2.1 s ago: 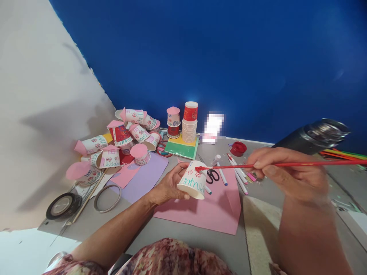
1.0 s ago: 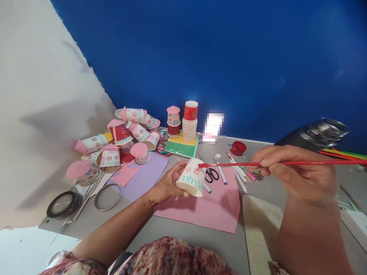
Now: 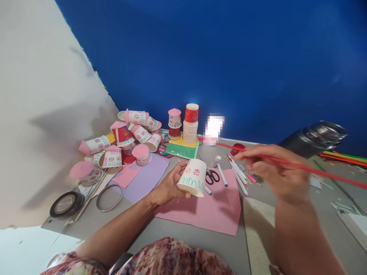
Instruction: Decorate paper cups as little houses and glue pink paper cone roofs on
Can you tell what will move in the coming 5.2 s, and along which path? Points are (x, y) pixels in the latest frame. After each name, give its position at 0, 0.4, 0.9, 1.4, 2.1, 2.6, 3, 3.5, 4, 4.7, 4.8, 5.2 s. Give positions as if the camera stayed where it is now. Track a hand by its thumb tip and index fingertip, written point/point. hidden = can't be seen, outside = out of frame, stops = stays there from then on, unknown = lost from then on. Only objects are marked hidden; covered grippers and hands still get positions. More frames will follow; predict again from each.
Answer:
white paper cup with drawn grass and flowers: (193, 177) (192, 171) (195, 172) (187, 166) (191, 170) (193, 172) stops
long red paintbrush: (278, 160) (216, 171) (220, 165) (255, 161) (260, 174) (262, 176) (265, 175) (266, 175) stops
left hand: (191, 199)/(191, 164) (195, 194)/(189, 156) (191, 183)/(194, 155) (185, 178)/(185, 154) (190, 184)/(191, 159) (192, 185)/(193, 161) (193, 185)/(193, 162) (195, 188)/(195, 162) stops
right hand: (251, 162)/(243, 155) (198, 192)/(199, 156) (205, 182)/(203, 151) (250, 154)/(234, 153) (236, 172)/(233, 171) (234, 172)/(231, 172) (237, 172)/(235, 172) (239, 172)/(236, 172) stops

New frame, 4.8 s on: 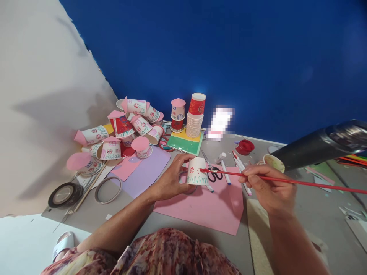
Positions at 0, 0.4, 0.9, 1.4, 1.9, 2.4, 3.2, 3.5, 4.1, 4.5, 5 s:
long red paintbrush: (283, 180) (283, 180) (285, 180) (285, 180) (288, 179) (290, 180) (288, 178) (289, 178) (289, 178) (286, 177) (293, 177)
right hand: (249, 175)/(246, 174) (249, 175)/(245, 175) (251, 174)/(248, 174) (249, 174)/(246, 174) (252, 174)/(248, 173) (253, 175)/(249, 176) (254, 172)/(251, 171) (253, 174)/(251, 173) (253, 173)/(251, 172) (252, 173)/(249, 172) (257, 172)/(254, 171)

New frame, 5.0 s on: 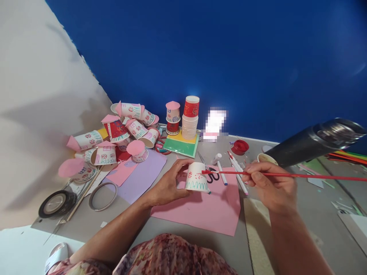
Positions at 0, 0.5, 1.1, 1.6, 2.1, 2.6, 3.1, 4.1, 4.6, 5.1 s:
right hand: (250, 172)/(248, 171) (248, 173)/(245, 173) (248, 175)/(244, 175) (246, 176)/(242, 177) (244, 174)/(241, 177) (245, 175)/(242, 177) (256, 170)/(251, 170) stops

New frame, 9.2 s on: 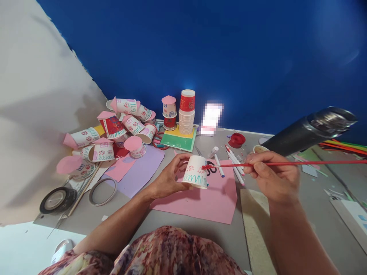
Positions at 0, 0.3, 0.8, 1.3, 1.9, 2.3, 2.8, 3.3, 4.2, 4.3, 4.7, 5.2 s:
white paper cup with drawn grass and flowers: (196, 172) (196, 173) (197, 173) (197, 173) (197, 174) (197, 173) (196, 173) (196, 173) (199, 173) (197, 171) (190, 166) (190, 170)
long red paintbrush: (286, 163) (285, 164) (285, 164) (287, 164) (288, 165) (289, 165) (289, 165) (293, 163) (220, 178) (222, 177) (266, 168) (266, 171)
left hand: (195, 191)/(193, 159) (195, 191)/(193, 159) (194, 190)/(194, 160) (194, 189)/(195, 160) (194, 190)/(196, 161) (195, 189)/(195, 160) (196, 190)/(194, 160) (196, 190)/(193, 159) (197, 189)/(198, 154) (195, 188)/(199, 155) (190, 180)/(188, 154) (191, 183)/(191, 157)
right hand: (254, 162)/(250, 162) (253, 162)/(249, 162) (250, 163)/(247, 164) (252, 163)/(249, 164) (252, 164)/(248, 165) (254, 164)/(251, 164) (253, 163)/(249, 164) (263, 159)/(256, 161) (203, 187)/(203, 157) (205, 188)/(206, 154) (247, 163)/(233, 159) (236, 168)/(230, 167)

